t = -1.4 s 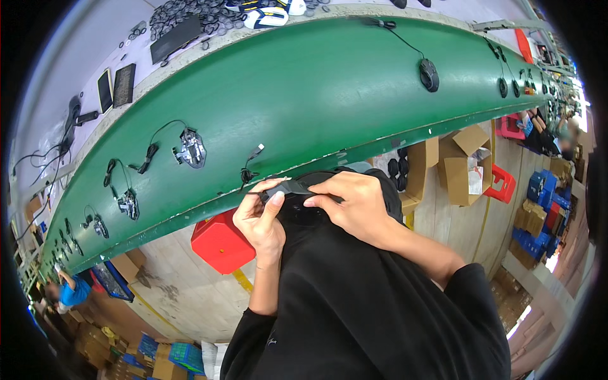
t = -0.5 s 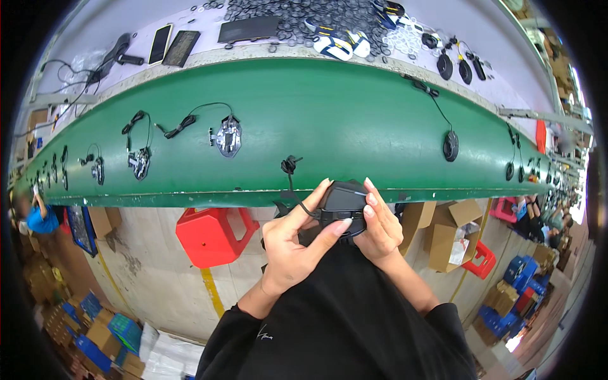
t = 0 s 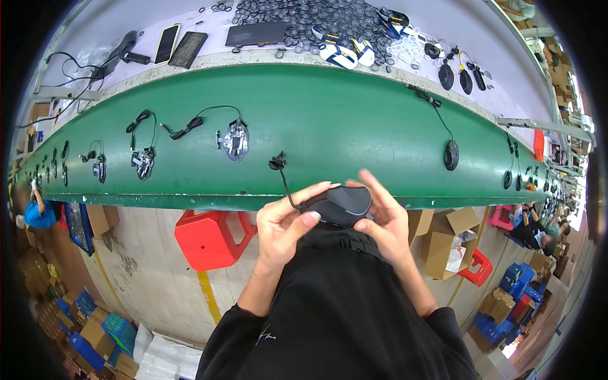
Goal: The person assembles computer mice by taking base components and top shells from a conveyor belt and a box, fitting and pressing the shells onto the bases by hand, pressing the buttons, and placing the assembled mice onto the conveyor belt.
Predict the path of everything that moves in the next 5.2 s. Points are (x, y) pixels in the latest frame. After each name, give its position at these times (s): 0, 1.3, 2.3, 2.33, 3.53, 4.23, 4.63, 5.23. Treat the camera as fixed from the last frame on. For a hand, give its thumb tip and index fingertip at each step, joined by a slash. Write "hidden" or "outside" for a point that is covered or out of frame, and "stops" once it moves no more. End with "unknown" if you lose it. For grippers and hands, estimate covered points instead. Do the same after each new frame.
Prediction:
black wired mouse: (337, 205) (331, 233) (330, 262) (330, 260) (403, 141) (402, 150) stops
wired mouse base with circuit board: (237, 140) (237, 140) (237, 140) (237, 140) (261, 145) (267, 174) (255, 162) (217, 179)
left hand: (321, 214)/(323, 180) (334, 239)/(338, 213) (333, 267)/(333, 251) (332, 266)/(332, 250) (260, 141)/(248, 144) (256, 157)/(262, 161) (268, 158)/(262, 131) (257, 182)/(237, 126)
right hand: (353, 226)/(362, 173) (332, 239)/(338, 204) (321, 278)/(325, 239) (320, 278)/(324, 238) (389, 148)/(399, 148) (273, 166)/(273, 164) (276, 155)/(281, 144) (273, 187)/(274, 169)

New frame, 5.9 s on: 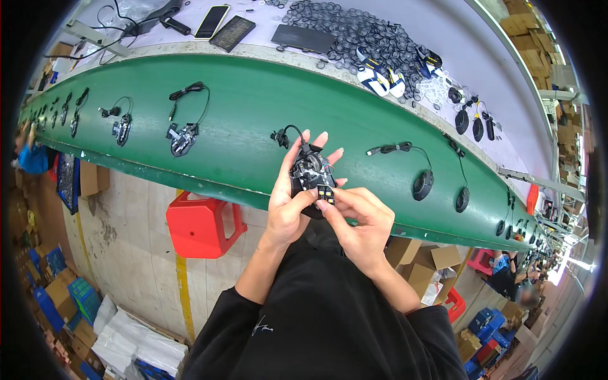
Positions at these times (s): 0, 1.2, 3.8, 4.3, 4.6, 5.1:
wired mouse base with circuit board: (312, 180) (313, 183) (280, 180) (318, 192) (346, 206) (346, 197)
black mouse top shell: hidden hidden hidden (386, 270) (399, 239) (382, 206)
left hand: (318, 193)/(307, 130) (317, 201)/(309, 137) (309, 182)/(305, 163) (332, 192)/(329, 173) (351, 203)/(354, 184) (331, 167)/(359, 160)
right hand: (323, 204)/(330, 186) (325, 207)/(324, 183) (357, 249)/(360, 249) (395, 276)/(386, 263) (412, 244)/(396, 229) (371, 222)/(397, 185)

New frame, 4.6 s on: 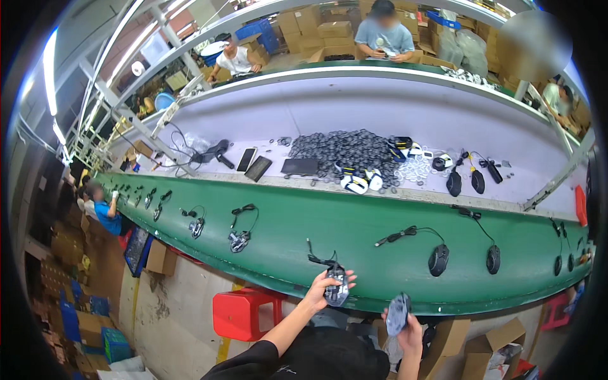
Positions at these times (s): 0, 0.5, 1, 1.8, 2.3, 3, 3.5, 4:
wired mouse base with circuit board: (336, 285) (314, 265) (304, 260) (326, 266) (327, 265) (316, 274) (306, 276) (310, 273)
black mouse top shell: (397, 313) (324, 260) (308, 256) (330, 262) (330, 262) (318, 271) (308, 273) (312, 269)
left hand: (339, 282)/(344, 268) (302, 245)/(324, 239) (294, 248)/(311, 233) (321, 250)/(334, 238) (313, 249)/(334, 236) (312, 263)/(317, 251) (282, 259)/(302, 254) (287, 253)/(305, 248)
right hand: (410, 315)/(396, 305) (318, 273)/(333, 244) (306, 276)/(313, 242) (324, 281)/(340, 248) (326, 281)/(340, 248) (319, 296)/(334, 262) (313, 296)/(322, 268) (310, 295)/(326, 261)

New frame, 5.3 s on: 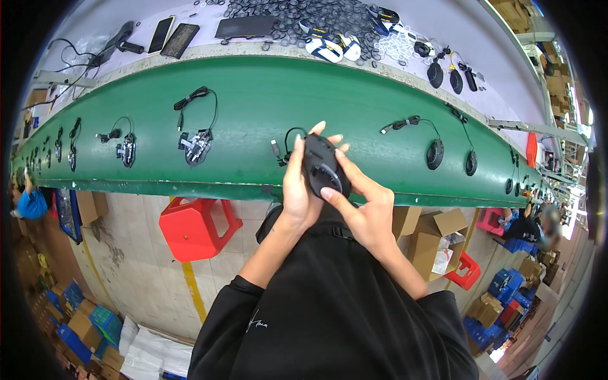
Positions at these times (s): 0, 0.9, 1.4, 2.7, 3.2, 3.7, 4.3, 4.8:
wired mouse base with circuit board: (323, 171) (320, 167) (327, 186) (303, 193) (305, 175) (311, 178) (317, 183) (313, 187)
black mouse top shell: (325, 167) (320, 163) (329, 180) (305, 187) (306, 169) (311, 168) (318, 178) (314, 182)
left hand: (294, 138)/(324, 124) (293, 136)/(317, 120) (309, 190)/(308, 150) (250, 177)/(277, 158) (283, 171)/(283, 142) (307, 168)/(296, 149) (323, 192)/(311, 154) (279, 171)/(299, 155)
right hand: (325, 193)/(342, 153) (317, 195)/(339, 146) (331, 211)/(349, 154) (322, 215)/(332, 184) (330, 186)/(328, 162) (338, 176)/(344, 169) (327, 196)/(335, 162) (320, 228)/(346, 175)

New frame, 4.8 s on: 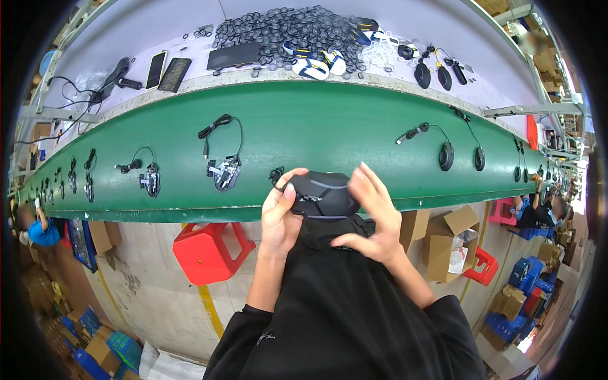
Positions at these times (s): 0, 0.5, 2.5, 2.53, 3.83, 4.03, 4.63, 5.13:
wired mouse base with circuit board: (323, 198) (331, 194) (397, 162) stops
black mouse top shell: (323, 193) (331, 190) (397, 160) stops
wired mouse base with circuit board: (226, 173) (226, 173) (269, 186) (267, 187) (247, 189) (246, 191) (256, 191) (263, 215)
left hand: (291, 186)/(307, 170) (298, 184)/(314, 170) (283, 185)/(271, 153) (283, 185)/(270, 153) (280, 200)/(261, 145) (280, 202)/(261, 146) (287, 196)/(271, 152) (283, 221)/(275, 171)
right hand: (333, 233)/(350, 182) (341, 213)/(348, 183) (304, 180)/(303, 167) (302, 181)/(301, 168) (290, 204)/(286, 188) (290, 205)/(285, 188) (287, 207)/(290, 165) (299, 198)/(299, 191)

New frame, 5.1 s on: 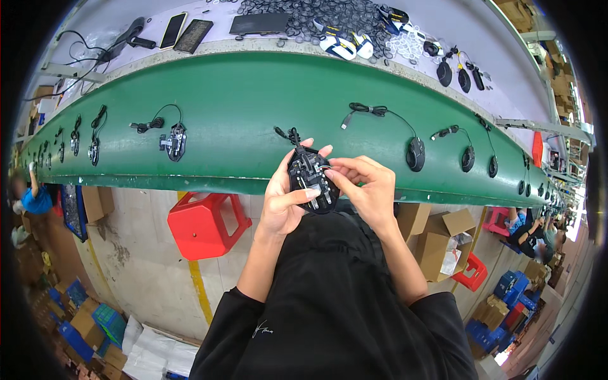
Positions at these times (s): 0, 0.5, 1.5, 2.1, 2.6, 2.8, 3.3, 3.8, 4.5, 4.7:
wired mouse base with circuit board: (312, 180) (307, 172) (299, 167) (353, 191) (319, 181) (307, 172) (309, 178) (312, 180) (324, 196) (326, 188)
black mouse top shell: hidden hidden (355, 245) (399, 206) (323, 176) (309, 167) (310, 172) (314, 175) (325, 190) (328, 181)
left hand: (317, 193)/(311, 142) (321, 182)/(308, 139) (307, 160)/(302, 142) (357, 188)/(348, 166) (294, 164)/(311, 144) (298, 165)/(298, 137) (309, 168)/(302, 146) (306, 180)/(302, 157) (264, 184)/(290, 166) (269, 169)/(291, 155)
right hand: (331, 173)/(333, 165) (318, 191)/(312, 174) (364, 246)/(357, 244) (399, 216)/(398, 193) (314, 196)/(327, 162) (311, 190)/(312, 154) (309, 193)/(324, 145) (314, 201)/(333, 153) (337, 218)/(344, 176) (340, 208)/(349, 174)

